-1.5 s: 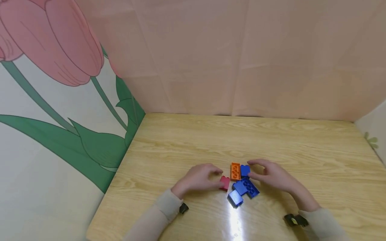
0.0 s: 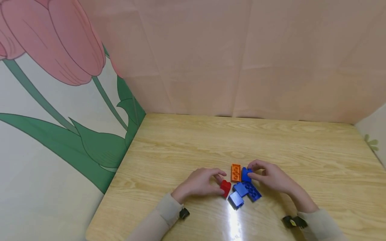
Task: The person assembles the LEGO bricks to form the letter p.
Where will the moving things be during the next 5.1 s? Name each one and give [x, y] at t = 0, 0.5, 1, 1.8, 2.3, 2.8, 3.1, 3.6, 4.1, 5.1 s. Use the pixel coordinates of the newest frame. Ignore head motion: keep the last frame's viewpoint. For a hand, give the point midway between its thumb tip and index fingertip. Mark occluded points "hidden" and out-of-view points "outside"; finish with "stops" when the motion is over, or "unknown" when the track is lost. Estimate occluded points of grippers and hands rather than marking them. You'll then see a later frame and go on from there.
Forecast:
red square brick: [226, 188] [225, 177] [229, 154] [236, 151] [236, 151] [236, 152] [236, 151] [236, 151] [235, 152] [237, 155]
blue square brick: [247, 175] [250, 172] [252, 170] [254, 169] [253, 169] [253, 165] [251, 160] [246, 151] [241, 145] [238, 146]
left hand: [233, 185] [232, 178] [236, 155] [243, 151] stops
right hand: [255, 172] [258, 170] [261, 169] [262, 169] [262, 169] [261, 164] [260, 159] [255, 150] [250, 145] [246, 143]

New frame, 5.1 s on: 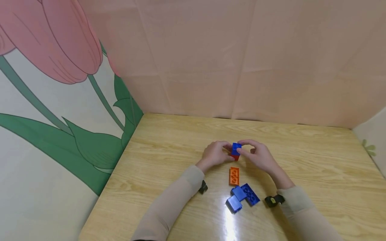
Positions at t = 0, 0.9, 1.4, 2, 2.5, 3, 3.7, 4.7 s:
long blue brick: [250, 195] [250, 195] [250, 195] [250, 195] [250, 195] [250, 194] [252, 186] [261, 161]
right hand: [245, 146] [244, 148] [246, 148] [254, 162] [258, 179] [257, 192] [260, 186] [269, 162]

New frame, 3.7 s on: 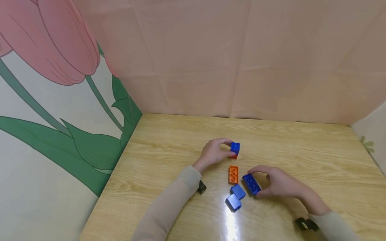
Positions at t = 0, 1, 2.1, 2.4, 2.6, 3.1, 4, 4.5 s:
long blue brick: [252, 185] [261, 159] [261, 160] [262, 159] [262, 158] [261, 154] stops
right hand: [259, 184] [268, 160] [264, 155] [265, 153] [267, 152] [269, 149] [267, 153] [265, 154]

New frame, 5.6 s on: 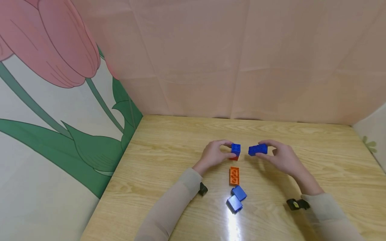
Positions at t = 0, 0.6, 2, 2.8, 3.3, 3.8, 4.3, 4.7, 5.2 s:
long blue brick: [258, 149] [254, 144] [242, 146] stops
right hand: [264, 149] [262, 143] [250, 146] [249, 147] [249, 147] [250, 147] [258, 162] [254, 182] [246, 193]

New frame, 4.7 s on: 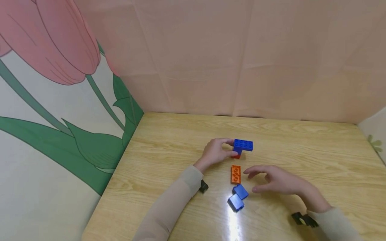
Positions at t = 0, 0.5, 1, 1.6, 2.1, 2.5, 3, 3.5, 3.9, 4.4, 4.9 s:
blue square brick: [241, 192] [241, 192] [241, 192] [243, 193] [244, 192] [243, 176] [242, 154] [243, 140] stops
right hand: [256, 181] [248, 192] [247, 193] [249, 195] [249, 189] [251, 173] [251, 154] [252, 140] [251, 138] [250, 136] [248, 137]

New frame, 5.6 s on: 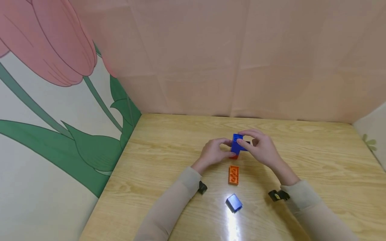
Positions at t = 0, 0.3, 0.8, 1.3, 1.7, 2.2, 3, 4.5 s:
blue square brick: [233, 203] [233, 203] [233, 203] [233, 203] [233, 203] [234, 203] [235, 198] [256, 174]
right hand: [245, 138] [246, 138] [253, 151] [245, 183] [243, 201] [242, 204] [244, 199] [264, 175]

